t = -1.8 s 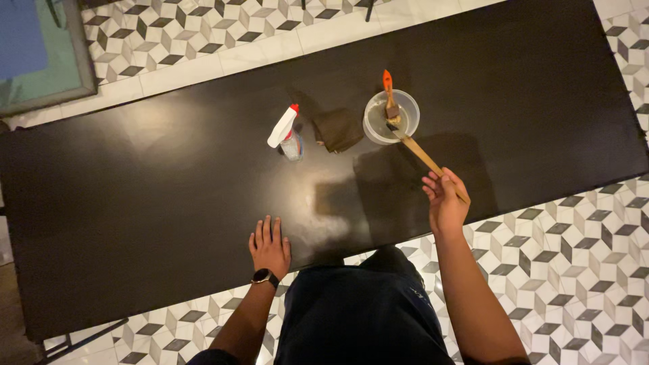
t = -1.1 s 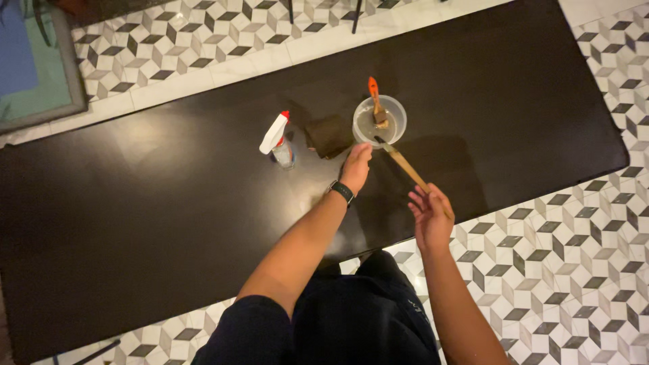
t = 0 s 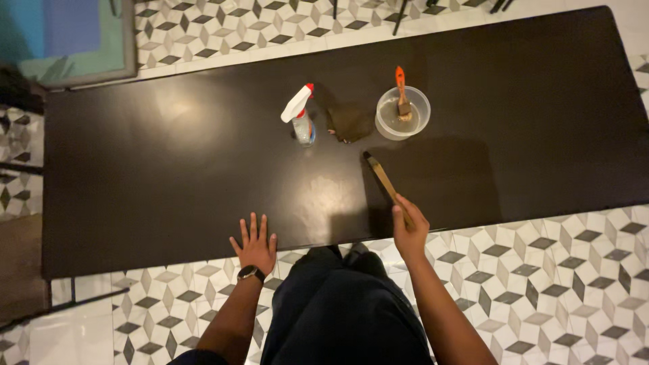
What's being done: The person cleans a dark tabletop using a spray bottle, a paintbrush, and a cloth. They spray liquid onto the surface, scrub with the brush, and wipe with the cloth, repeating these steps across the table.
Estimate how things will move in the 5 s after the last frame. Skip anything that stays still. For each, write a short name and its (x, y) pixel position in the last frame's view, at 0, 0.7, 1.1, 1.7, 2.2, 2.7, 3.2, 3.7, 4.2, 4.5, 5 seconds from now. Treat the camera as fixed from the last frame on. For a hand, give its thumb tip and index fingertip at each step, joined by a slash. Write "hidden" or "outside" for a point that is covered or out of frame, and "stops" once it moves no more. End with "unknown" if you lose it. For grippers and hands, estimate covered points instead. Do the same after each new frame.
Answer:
long wooden-handled brush with black bristles: (387, 187) (370, 181) (364, 178) (304, 189) (302, 204) (318, 276) (326, 284) (379, 279) (371, 283) (360, 283) (340, 276)
left hand: (275, 234)/(264, 213) (257, 219)/(238, 204) (257, 218)/(237, 202) (256, 219)/(237, 202) (255, 220)/(237, 204) (255, 223)/(237, 207) (271, 242)/(252, 222) (271, 243)/(251, 223) unknown
right hand: (396, 207)/(398, 197) (375, 202)/(376, 192) (366, 199)/(366, 189) (310, 212)/(307, 201) (310, 226)/(307, 216) (328, 299)/(322, 286) (332, 304)/(327, 292) (380, 298)/(379, 289) (374, 303)/(372, 293) (362, 306)/(360, 295) (344, 301)/(342, 291)

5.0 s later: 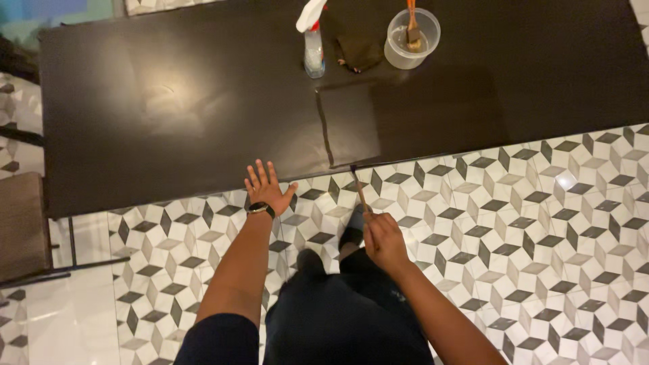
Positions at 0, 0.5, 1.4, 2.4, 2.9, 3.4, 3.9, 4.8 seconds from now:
long wooden-handled brush with black bristles: (363, 203) (351, 201) (342, 200) (380, 187) (389, 187) (387, 187) (368, 192) (364, 200)
left hand: (296, 184)/(268, 161) (297, 189)/(275, 162) (297, 193)/(273, 163) (296, 190)/(273, 162) (298, 194)/(274, 163) (299, 197)/(272, 163) (300, 202)/(274, 168) (300, 210)/(273, 173)
right hand: (366, 228)/(366, 216) (351, 218)/(350, 207) (346, 220)/(343, 208) (382, 200)/(380, 193) (390, 208)/(390, 200) (388, 209)/(387, 196) (372, 209)/(370, 200) (367, 218)/(365, 210)

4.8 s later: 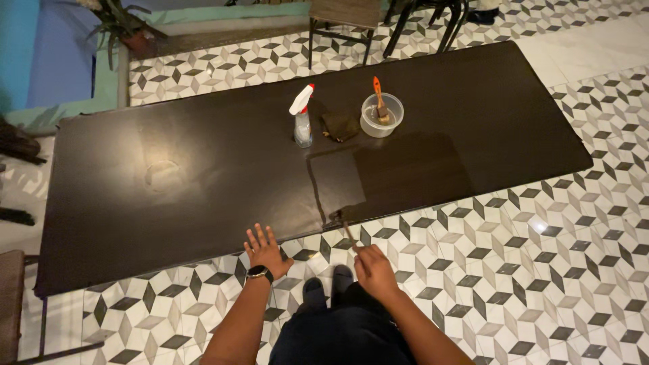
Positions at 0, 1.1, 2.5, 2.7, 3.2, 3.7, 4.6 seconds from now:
long wooden-handled brush with black bristles: (353, 242) (377, 186) (370, 184) (351, 198) (361, 189) (371, 179) (371, 182)
left hand: (292, 261)/(266, 226) (283, 194)/(244, 177) (284, 200)/(243, 180) stops
right hand: (357, 260)/(355, 252) (382, 200)/(380, 194) (375, 199)/(371, 189) (363, 215)/(360, 208) (369, 203)/(366, 197) (376, 194)/(374, 187) (376, 197)/(373, 187)

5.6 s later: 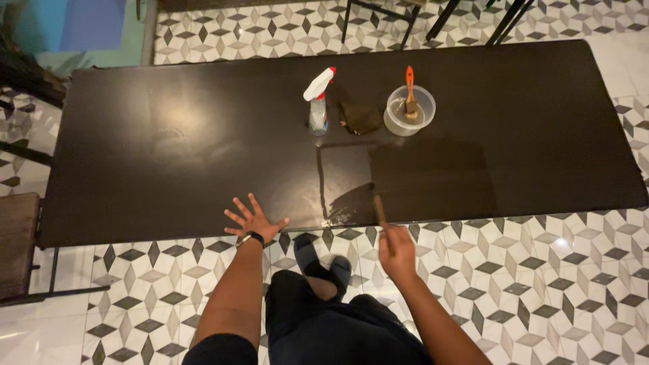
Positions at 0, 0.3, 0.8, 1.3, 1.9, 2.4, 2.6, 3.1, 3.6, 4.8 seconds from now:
long wooden-handled brush with black bristles: (382, 218) (387, 213) (382, 209) (359, 227) (358, 232) (370, 240) (366, 249) (354, 243) (363, 228) (349, 214)
left hand: (289, 221)/(248, 194) (289, 221)/(248, 194) (289, 220)/(249, 193) (289, 220)/(250, 192) (290, 221)/(251, 193) (290, 220)/(251, 194) (290, 219)/(252, 192) (290, 219)/(251, 192) (291, 221)/(252, 194) (288, 226)/(257, 215)
right hand: (383, 235)/(382, 224) (388, 232)/(387, 222) (383, 224)/(382, 216) (365, 248)/(365, 244) (370, 251)/(364, 242) (381, 257)/(376, 249) (377, 268)/(373, 259) (366, 259)/(363, 251) (377, 238)/(373, 229) (357, 213)/(353, 214)

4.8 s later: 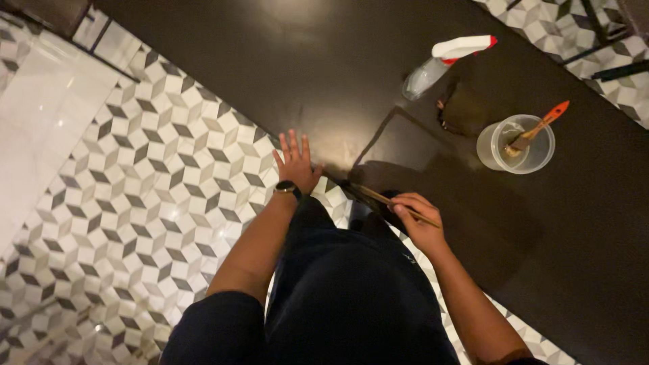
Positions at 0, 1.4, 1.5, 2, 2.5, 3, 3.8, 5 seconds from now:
long wooden-handled brush with black bristles: (388, 202) (371, 208) (372, 206) (388, 184) (407, 159) (418, 142) (430, 143) (435, 171)
left hand: (324, 165)/(303, 135) (323, 170)/(297, 138) (323, 170)/(298, 137) (326, 172)/(302, 140) (327, 177)/(303, 144) (328, 176)/(302, 143) (327, 174)/(301, 141) (323, 156)/(319, 126)
right hand: (397, 207)/(392, 204) (376, 215)/(375, 210) (378, 212)/(377, 209) (394, 191)/(392, 187) (411, 166)/(411, 162) (423, 148)/(422, 145) (435, 151)/(435, 148) (434, 177)/(436, 177)

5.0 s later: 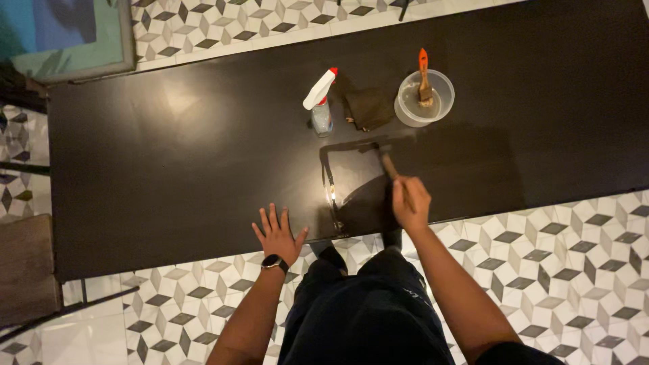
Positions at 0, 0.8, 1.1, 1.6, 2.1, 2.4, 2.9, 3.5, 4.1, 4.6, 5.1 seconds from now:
long wooden-handled brush with black bristles: (393, 175) (407, 172) (376, 187) (386, 191) (398, 203) (404, 204) (382, 220) (392, 192) (394, 182) (363, 189) (352, 187)
left hand: (306, 227)/(284, 208) (303, 229)/(281, 208) (303, 227)/(281, 207) (301, 227)/(280, 206) (302, 228)/(281, 209) (303, 225)/(282, 205) (302, 225)/(283, 205) (308, 203)/(295, 186) (311, 202)/(299, 185) stops
right hand: (398, 180)/(398, 179) (407, 177)/(408, 176) (383, 197)/(384, 194) (389, 201)/(391, 199) (397, 214)/(399, 215) (401, 215)/(404, 213) (388, 226)/(388, 226) (388, 208)/(389, 206) (392, 190)/(394, 188) (370, 191)/(368, 189) (358, 190)/(358, 187)

